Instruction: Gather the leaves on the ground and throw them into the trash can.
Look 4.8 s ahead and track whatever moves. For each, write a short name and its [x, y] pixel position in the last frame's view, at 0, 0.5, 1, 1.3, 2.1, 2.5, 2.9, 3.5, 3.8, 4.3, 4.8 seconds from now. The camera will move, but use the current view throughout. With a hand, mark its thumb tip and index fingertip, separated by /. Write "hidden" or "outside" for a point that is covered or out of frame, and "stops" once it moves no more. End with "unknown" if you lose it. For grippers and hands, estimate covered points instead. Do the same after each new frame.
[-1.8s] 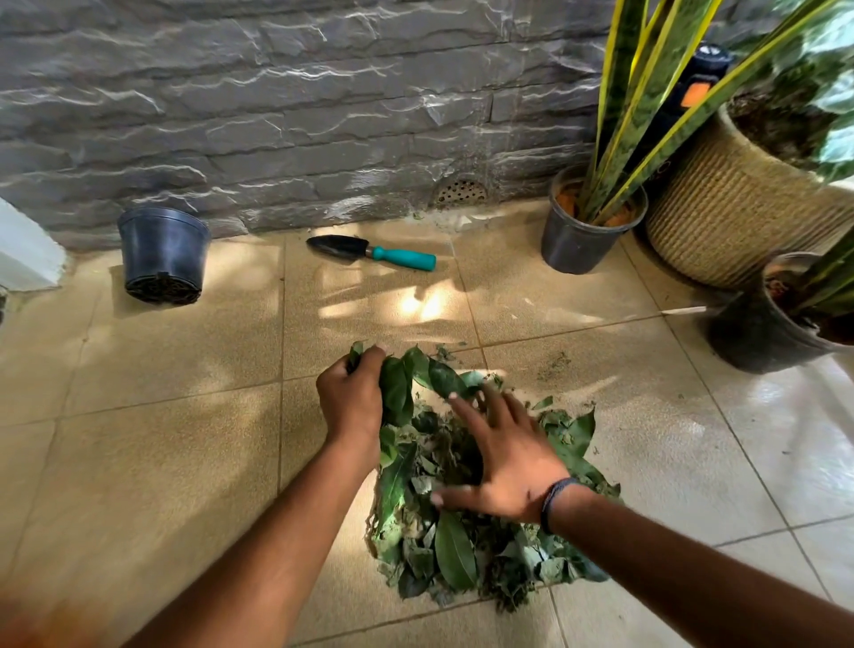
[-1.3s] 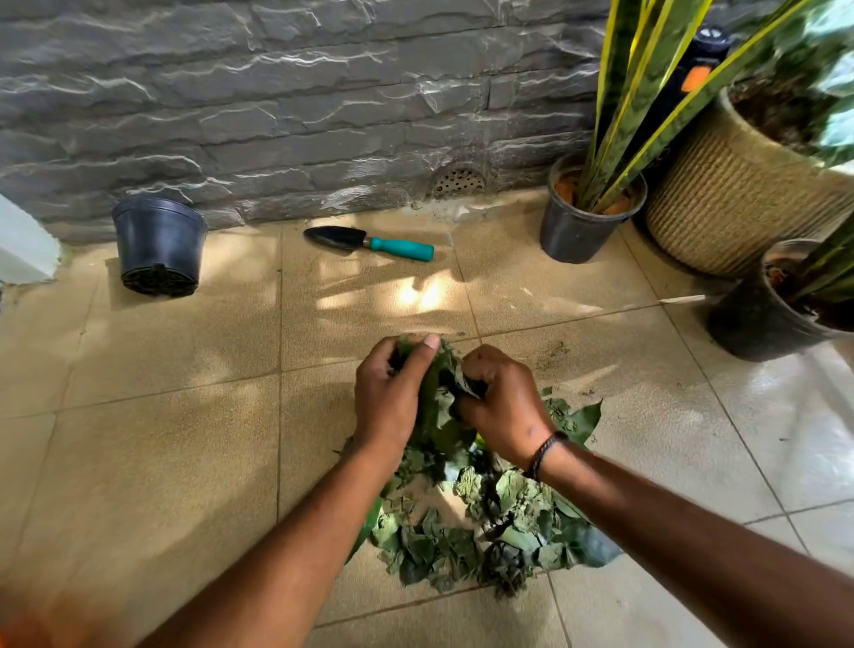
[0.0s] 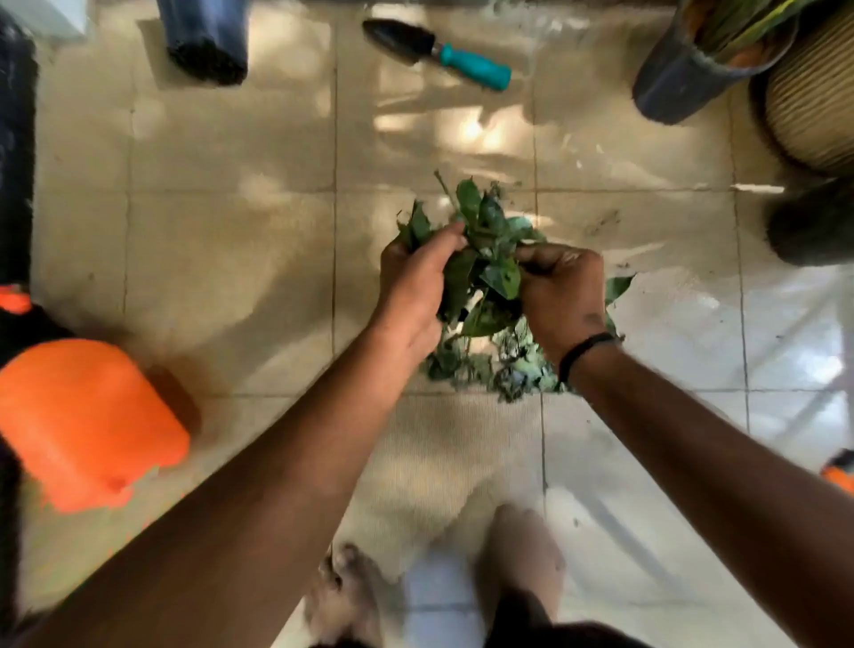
bunch of green leaves: [478, 265] hidden hidden hidden hidden hidden hidden hidden hidden outside outside

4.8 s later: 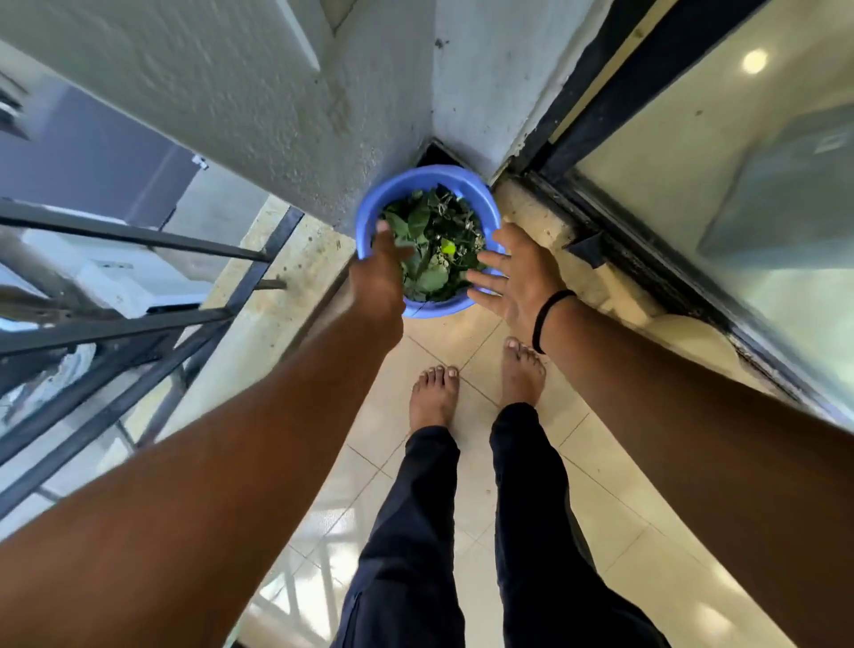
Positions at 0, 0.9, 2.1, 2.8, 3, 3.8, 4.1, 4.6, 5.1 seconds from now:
right hand: [499, 224]/[483, 238] outside outside outside outside outside outside outside outside

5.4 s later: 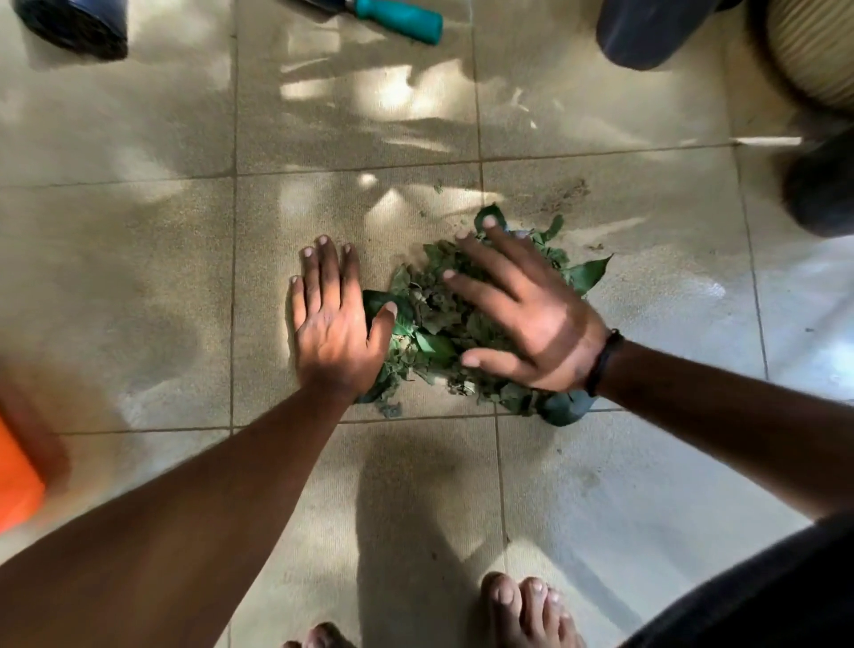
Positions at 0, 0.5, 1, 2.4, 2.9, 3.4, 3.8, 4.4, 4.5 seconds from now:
bunch of green and dry leaves: [460, 321] [476, 313] [465, 317] [468, 305] [494, 254] [372, 256] [344, 263] [370, 272] [382, 271]
pile of leaf scraps: hidden hidden hidden hidden [506, 373] [455, 327] [486, 301] [515, 280] [526, 275]
left hand: [384, 303]/[342, 251] [435, 284]/[399, 231] [454, 263]/[427, 228] [426, 215]/[438, 234] [476, 194]/[478, 232] [364, 185]/[360, 207] [335, 197]/[328, 222] [366, 203]/[352, 235] [375, 207]/[363, 234]
right hand: [457, 343]/[459, 261] [496, 289]/[535, 224] [467, 319]/[454, 258] [511, 319]/[491, 295] [506, 274]/[495, 230] [466, 320]/[440, 308] [433, 390]/[393, 374] [420, 353]/[401, 313] [466, 319]/[462, 291]

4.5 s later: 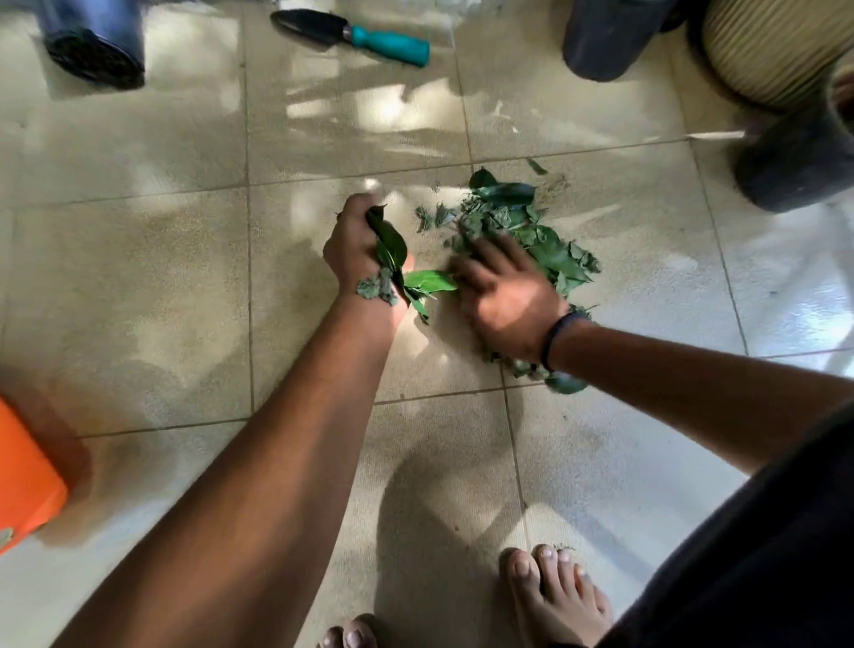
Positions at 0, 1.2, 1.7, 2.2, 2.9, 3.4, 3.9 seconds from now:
bunch of green and dry leaves: [392, 261] [475, 287] hidden hidden hidden hidden hidden
pile of leaf scraps: [523, 254] [575, 316] [575, 316] [575, 316] [575, 316] [575, 316] hidden
left hand: [387, 198]/[377, 223] [424, 241]/[437, 252] unknown
right hand: [472, 300]/[466, 276] [448, 248]/[435, 252] unknown

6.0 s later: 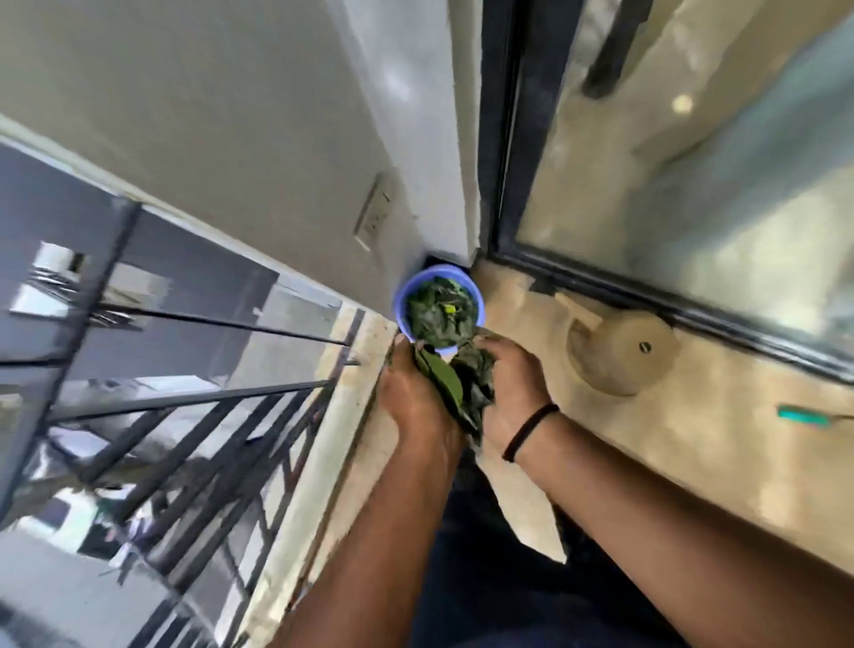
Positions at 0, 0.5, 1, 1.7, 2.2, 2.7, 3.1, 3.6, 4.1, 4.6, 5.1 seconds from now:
bunch of green and dry leaves: [456, 383] [448, 314] [442, 311] [440, 310] [440, 310] [440, 310] [440, 310] [440, 310] [440, 310] [440, 310] hidden
small pale leaf scrap: hidden hidden [415, 366] [415, 366] [431, 378] [444, 374] hidden hidden hidden hidden hidden
dark green leaf: hidden hidden [436, 387] [436, 387] [436, 387] [436, 387] [436, 387] [446, 391] [450, 360] hidden hidden
right hand: [466, 337]/[456, 327] [453, 304]/[442, 299] [455, 301]/[453, 297] [454, 361]/[450, 367] [435, 391]/[438, 389] [444, 395]/[441, 389] [449, 351]/[448, 344] [448, 392]/[449, 383] [446, 372]/[441, 366] [505, 300]/[502, 284] unknown

